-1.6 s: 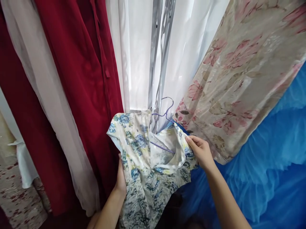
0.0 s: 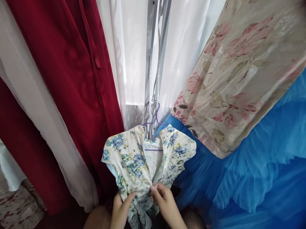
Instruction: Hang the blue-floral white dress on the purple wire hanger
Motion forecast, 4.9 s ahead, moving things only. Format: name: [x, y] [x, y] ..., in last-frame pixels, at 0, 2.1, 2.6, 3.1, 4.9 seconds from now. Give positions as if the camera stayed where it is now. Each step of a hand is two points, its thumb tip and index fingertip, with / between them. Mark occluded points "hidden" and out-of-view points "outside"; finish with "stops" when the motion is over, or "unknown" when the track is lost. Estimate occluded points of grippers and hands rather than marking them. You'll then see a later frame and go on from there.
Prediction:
blue-floral white dress: [146, 175] [162, 177] [166, 200] [168, 214] [154, 181]
left hand: [134, 192]/[131, 187] [134, 162]/[135, 164] [166, 184]/[172, 174] [139, 198]/[133, 196] [114, 142]/[116, 144]
right hand: [151, 187]/[153, 200] [179, 182]/[178, 183] [154, 205]/[153, 191] [188, 204]/[194, 200] [199, 144]/[183, 147]

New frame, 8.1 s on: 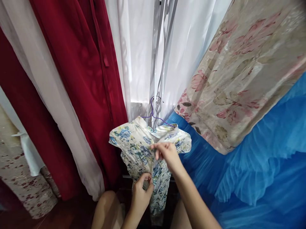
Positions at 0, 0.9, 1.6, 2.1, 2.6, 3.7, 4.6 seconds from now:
blue-floral white dress: [149, 162] [147, 158] [161, 177] [162, 189] [179, 187] [147, 158] [151, 164]
left hand: [151, 182]/[153, 181] [131, 116]/[134, 117] [138, 161]/[138, 162] [163, 172]/[166, 173] [153, 185]/[146, 185] [117, 126]/[118, 126] [131, 121]/[130, 126]
right hand: [155, 145]/[150, 150] [150, 143]/[148, 149] [178, 175]/[175, 181] [159, 188]/[157, 184] [196, 162]/[203, 172] [172, 136]/[170, 135] [185, 137]/[173, 139]

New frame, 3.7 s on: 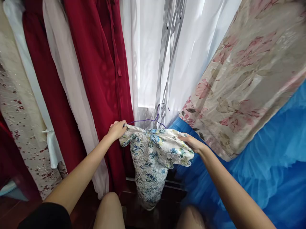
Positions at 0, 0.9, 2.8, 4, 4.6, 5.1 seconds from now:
blue-floral white dress: [152, 159] [155, 164] [150, 161] [154, 169] [157, 170] [162, 163]
purple wire hanger: [154, 126] [156, 129] [165, 127] [164, 133] [167, 131] [167, 131]
left hand: [126, 128]/[126, 128] [139, 124]/[138, 128] [134, 163]/[142, 159] [142, 186]/[140, 182] [141, 187]/[135, 179] [162, 188]/[168, 188]
right hand: [176, 140]/[174, 138] [188, 141]/[177, 143] [186, 148]/[186, 127] unknown

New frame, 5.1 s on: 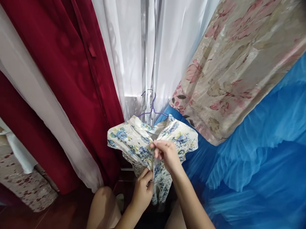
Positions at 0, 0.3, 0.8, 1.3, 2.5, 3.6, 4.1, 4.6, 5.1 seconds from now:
blue-floral white dress: [151, 156] [148, 154] [150, 155] [153, 146] [166, 191] [149, 148] [147, 157] stops
left hand: [152, 180]/[158, 179] [154, 188]/[157, 189] [151, 128]/[154, 129] [111, 131]/[112, 136] [148, 204]/[145, 201] unknown
right hand: [153, 141]/[150, 149] [153, 121]/[149, 127] [153, 132]/[152, 140] [144, 146]/[143, 154] [180, 172]/[179, 170] [174, 128]/[174, 121] [175, 136]/[175, 131] [175, 135]/[175, 125] [175, 134]/[176, 115]

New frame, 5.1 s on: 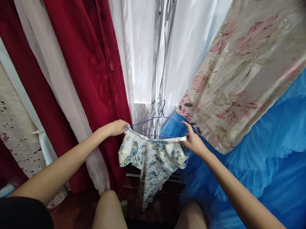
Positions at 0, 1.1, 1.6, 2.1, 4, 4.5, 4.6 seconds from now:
blue-floral white dress: [154, 162] [158, 160] [162, 163] [156, 165] [143, 161] [144, 160] [146, 161]
purple wire hanger: [161, 127] [163, 127] [161, 127] [160, 127] [154, 127] [155, 128] [156, 129]
left hand: [128, 128]/[127, 132] [144, 120]/[146, 119] [134, 123]/[136, 129] [124, 133]/[126, 133] [135, 169]/[139, 164] [146, 176]/[145, 168] [145, 175]/[144, 167]
right hand: [182, 140]/[183, 122] [194, 139]/[192, 130] unknown

